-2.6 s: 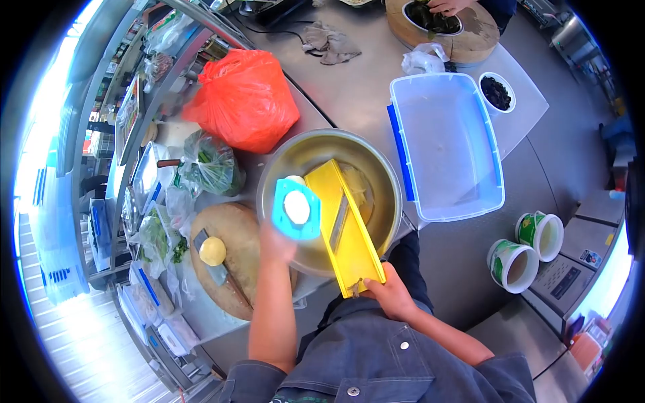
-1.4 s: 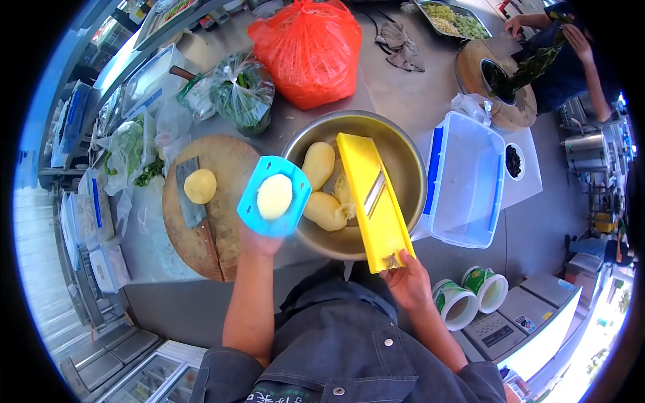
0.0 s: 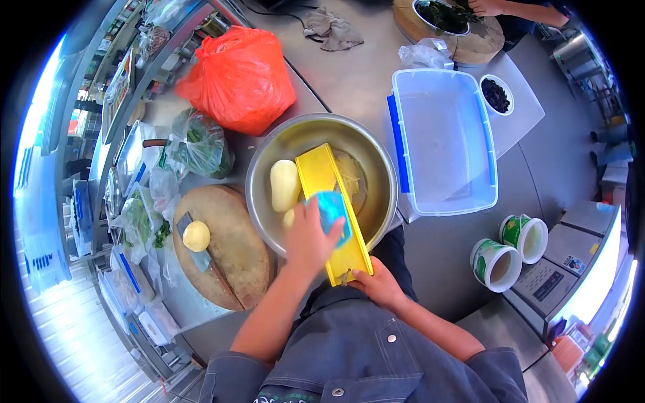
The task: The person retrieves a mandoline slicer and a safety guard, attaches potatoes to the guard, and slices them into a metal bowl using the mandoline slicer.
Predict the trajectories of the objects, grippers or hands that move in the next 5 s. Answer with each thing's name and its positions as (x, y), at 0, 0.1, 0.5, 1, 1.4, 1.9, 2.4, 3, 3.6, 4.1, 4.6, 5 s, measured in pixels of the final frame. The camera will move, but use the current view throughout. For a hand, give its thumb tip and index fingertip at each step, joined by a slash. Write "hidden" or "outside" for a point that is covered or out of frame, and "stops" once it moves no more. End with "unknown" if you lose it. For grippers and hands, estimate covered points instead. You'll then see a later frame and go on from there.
yellow mandoline slicer: (334, 213) (332, 208) (336, 214) (337, 213) (330, 215) (317, 219) (327, 210) (334, 210) (335, 215) (333, 212) (334, 216) (339, 209)
blue safety guard: (332, 218) (338, 239) (332, 206) (325, 219) (275, 233) (306, 237) (337, 222) (337, 225) (320, 172) (335, 205) (280, 196) (250, 227)
small peeled potato piece: hidden hidden hidden hidden (286, 228) hidden hidden hidden hidden hidden (281, 195) (260, 223)
left hand: (340, 221)/(316, 200) (349, 242)/(325, 221) (343, 208)/(321, 191) (326, 218)/(304, 199) (277, 226)/(285, 208) (308, 239)/(293, 216) (354, 228)/(330, 205) (348, 227)/(324, 204) (332, 177)/(309, 160) (347, 208)/(325, 190) (271, 184)/(280, 175) (238, 226)/(247, 209)
right hand: (354, 270)/(353, 263) (353, 271)/(353, 264) (352, 272)/(353, 262) (352, 273)/(349, 263) (367, 269)/(378, 256) (371, 260)/(380, 254) (352, 266)/(350, 266) (351, 269)/(350, 267) (350, 271)/(351, 268) (347, 271)/(348, 268) (347, 277)/(350, 269) (362, 264)/(362, 260)

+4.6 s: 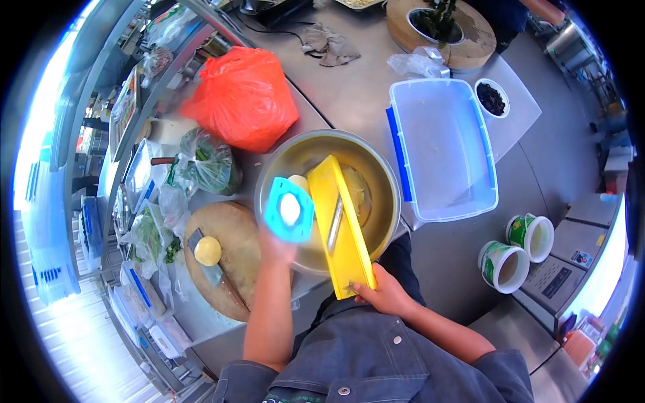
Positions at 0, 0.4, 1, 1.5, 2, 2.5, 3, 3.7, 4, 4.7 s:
yellow mandoline slicer: (341, 228) (343, 222) (342, 212) (339, 219) stops
blue safety guard: (288, 211) (261, 241) (235, 273) (248, 282) (234, 300) (237, 302) (237, 321) (223, 308) (231, 291) (284, 289)
small peeled potato piece: (289, 210) (270, 237) (251, 269) (268, 276) (254, 290) (249, 300) (170, 256) (170, 256) (170, 256) hidden
peeled potato half: (208, 251) (208, 251) (208, 251) (208, 251) (208, 251) (208, 251) (208, 251) (231, 257) (260, 254) (320, 263)
left hand: (279, 200)/(288, 190) (250, 239)/(258, 224) (218, 278)/(224, 261) (232, 283)/(239, 266) (224, 301)/(227, 282) (225, 303)/(230, 288) (225, 325)/(230, 311) (210, 319)/(214, 298) (213, 300)/(220, 275) (293, 296)/(261, 265)
right hand: (355, 285)/(358, 277) (369, 272)/(369, 269) (396, 237)/(387, 236) (300, 289)/(294, 268) (243, 294)/(245, 287) (236, 304)/(239, 298) (197, 269)/(182, 245) (216, 246)/(213, 249) (245, 241)/(239, 239) (313, 249)/(303, 238)

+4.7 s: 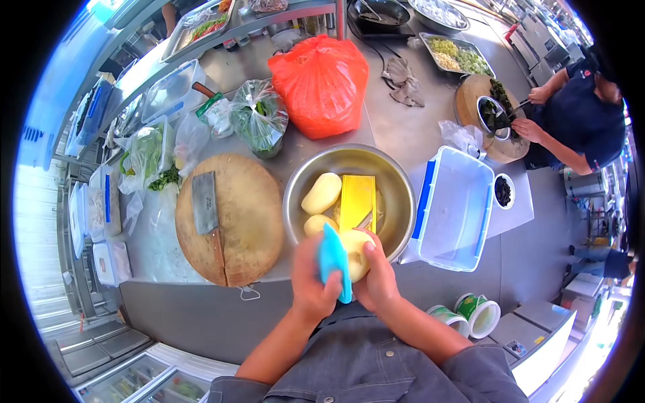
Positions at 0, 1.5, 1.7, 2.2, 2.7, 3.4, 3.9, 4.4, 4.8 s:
yellow mandoline slicer: (358, 220) (349, 234) (347, 234) (345, 233) (346, 233) (345, 234) (352, 231) stops
blue safety guard: (335, 263) (367, 229) (366, 217) (368, 238) (366, 260) (378, 209) (370, 245) (361, 237) (364, 231)
peeled potato half: (354, 255) hidden hidden (369, 241) (368, 262) (376, 217) (371, 253) (360, 246) (363, 240)
left hand: (341, 272)/(319, 235) (373, 233)/(371, 215) (370, 224)/(367, 205) (369, 240)/(371, 221) (369, 251)/(369, 232) (379, 214)/(377, 198) (377, 235)/(376, 219) (369, 223)/(367, 209) (372, 218)/(369, 204)
right hand: (367, 240)/(354, 228) (361, 281)/(357, 278) (361, 281)/(358, 277) (361, 283)/(359, 280) (362, 283)/(360, 279) (362, 281)/(359, 278) (371, 277)/(368, 274) stops

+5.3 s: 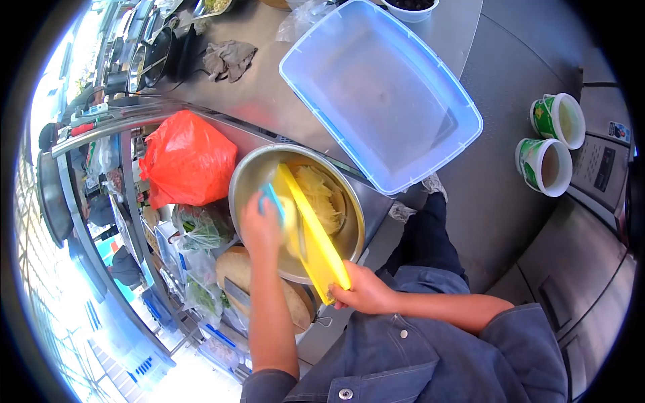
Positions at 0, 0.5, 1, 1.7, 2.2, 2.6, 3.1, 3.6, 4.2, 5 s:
yellow mandoline slicer: (310, 233) (309, 231) (309, 229) (308, 229) (301, 224) (302, 223) (302, 225) (276, 241) (267, 248) (312, 204)
blue safety guard: (271, 205) (275, 224) (293, 260) (282, 228) (287, 262) (287, 261) (278, 222) (232, 254) (238, 276) (226, 295)
peeled potato half: (286, 213) (292, 229) (308, 261) (295, 233) (303, 269) (304, 267) (292, 230) (235, 247) (238, 273) (231, 294)
left hand: (271, 214)/(264, 202) (273, 229)/(268, 219) (284, 240)/(277, 227) (277, 229)/(271, 219) (277, 242)/(272, 232) (276, 240)/(273, 230) (269, 214)/(266, 209) (218, 245)/(224, 237) (242, 271)/(227, 261) (234, 285)/(223, 280)
right hand: (330, 286)/(334, 278) (330, 287)/(330, 275) (332, 285)/(331, 273) (327, 287)/(331, 278) (319, 285)/(322, 273) (321, 284)/(325, 274) (321, 286)/(325, 276) (291, 314)/(299, 294) (301, 314)/(308, 293) (358, 264)/(356, 255)

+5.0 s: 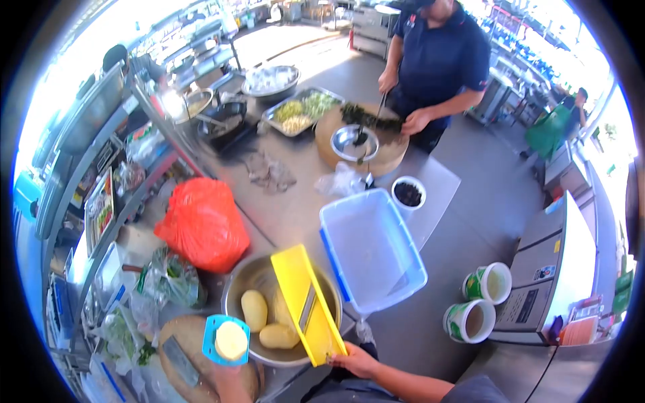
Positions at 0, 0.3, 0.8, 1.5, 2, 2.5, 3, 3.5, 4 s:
blue safety guard: (226, 340) (226, 343) (231, 351) (262, 355) (268, 360) (281, 343) (321, 337) (302, 282) (312, 298)
peeled potato half: (231, 341) (232, 344) (238, 352) (268, 356) (274, 358) (295, 340) hidden hidden hidden
left hand: (237, 335)/(230, 326) (238, 342)/(234, 335) (232, 344)/(235, 336) (248, 348)/(257, 343) (251, 359)/(259, 346) (268, 337)/(271, 326) (330, 337)/(313, 324) (308, 284)/(297, 272) (318, 297)/(306, 286)
right hand: (331, 353)/(327, 349) (329, 344)/(333, 342) (325, 341)/(337, 341) (336, 344)/(336, 339) (329, 351)/(330, 351) (333, 348)/(333, 348) (331, 349)/(332, 347) stops

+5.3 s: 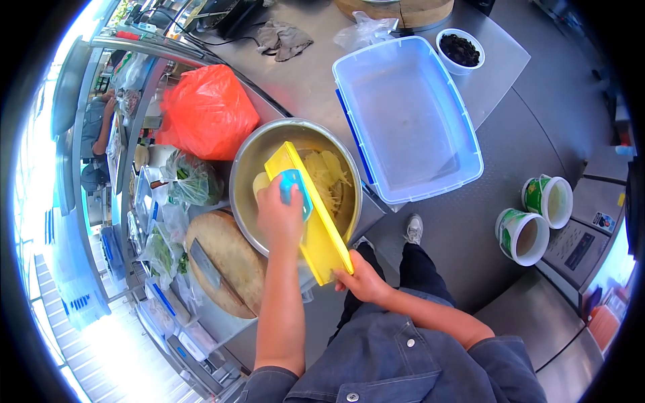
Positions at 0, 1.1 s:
yellow mandoline slicer: (309, 214) (314, 196)
blue safety guard: (294, 193) (234, 203)
left hand: (294, 189)/(280, 178) (225, 197)/(228, 184)

